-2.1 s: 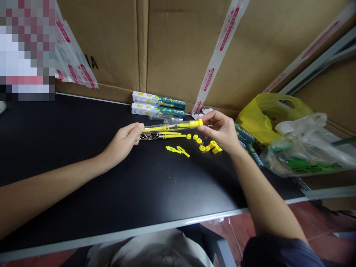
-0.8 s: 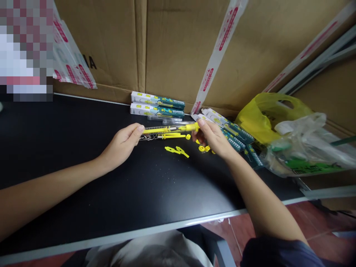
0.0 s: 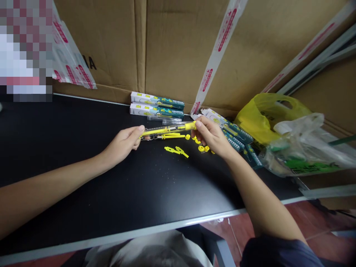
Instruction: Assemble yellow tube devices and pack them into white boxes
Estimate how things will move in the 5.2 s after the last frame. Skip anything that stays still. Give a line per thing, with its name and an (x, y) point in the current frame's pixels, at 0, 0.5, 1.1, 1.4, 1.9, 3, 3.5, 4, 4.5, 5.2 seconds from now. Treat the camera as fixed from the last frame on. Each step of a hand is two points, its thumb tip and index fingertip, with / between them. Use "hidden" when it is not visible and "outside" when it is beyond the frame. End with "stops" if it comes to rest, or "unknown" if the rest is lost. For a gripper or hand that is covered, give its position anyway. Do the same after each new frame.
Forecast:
small yellow end cap: hidden hidden hidden hidden hidden (189, 136) (193, 128) (192, 128) (191, 130) (179, 151)
left hand: (146, 126)/(138, 141) (146, 127)/(141, 141) (146, 126)/(138, 139) (147, 126)/(138, 138) (146, 127)/(144, 133) stops
right hand: (196, 121)/(195, 131) (195, 125)/(194, 127) (191, 130)/(192, 121) (194, 128)/(194, 122) (189, 132)/(191, 126) (188, 137)/(189, 136) (191, 130)/(196, 127) (191, 131)/(195, 127) (191, 126)/(194, 131) (189, 130)/(195, 131)

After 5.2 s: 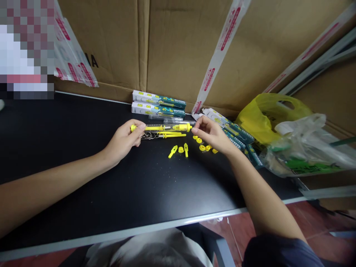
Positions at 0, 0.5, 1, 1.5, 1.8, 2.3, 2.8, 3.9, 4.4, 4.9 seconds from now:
small yellow end cap: (181, 150) (183, 150) (196, 128) (193, 128) (192, 129) stops
right hand: (190, 130)/(197, 131) (183, 153)/(184, 152) (197, 127)/(198, 127) (192, 128)/(195, 125) (191, 126)/(194, 128) (189, 126)/(195, 127) (191, 133)/(194, 126) (191, 123)/(195, 140) (192, 126)/(193, 125) (191, 125)/(192, 125)

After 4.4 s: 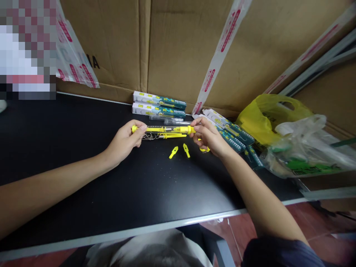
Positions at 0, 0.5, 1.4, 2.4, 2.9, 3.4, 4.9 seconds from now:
right hand: (192, 127)/(194, 125) (192, 126)/(192, 126) (191, 123)/(196, 140) (192, 130)/(195, 123) (192, 127)/(194, 124) (191, 128)/(192, 126) (185, 134)/(186, 126)

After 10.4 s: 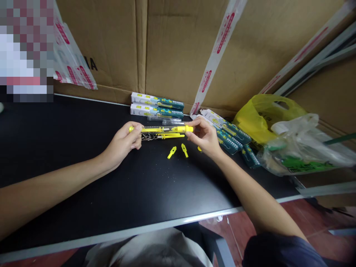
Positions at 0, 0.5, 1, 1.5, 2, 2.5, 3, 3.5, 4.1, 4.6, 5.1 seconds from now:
left hand: (144, 127)/(143, 130) (143, 127)/(144, 130) (144, 127)/(143, 130) (143, 127)/(144, 131) (141, 128)/(144, 131) (142, 127)/(144, 131) (141, 126)/(143, 129) (139, 126)/(142, 128) (140, 123)/(145, 124) (142, 123)/(133, 134) (143, 122)/(134, 134)

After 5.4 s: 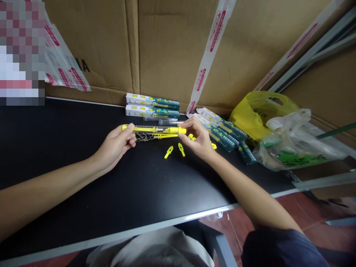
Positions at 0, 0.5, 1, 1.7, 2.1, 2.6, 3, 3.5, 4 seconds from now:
clear and yellow tube device: (154, 130) (155, 131) (155, 130) (155, 130) (155, 130) (155, 130) (155, 130) (155, 129) (158, 143)
left hand: (138, 123)/(129, 135) (138, 123)/(129, 135) (137, 124)/(129, 135) (139, 124)/(130, 135) (139, 124)/(128, 135) (138, 124)/(129, 135) (140, 124)/(131, 134) (139, 123)/(132, 135) (155, 145)/(154, 144)

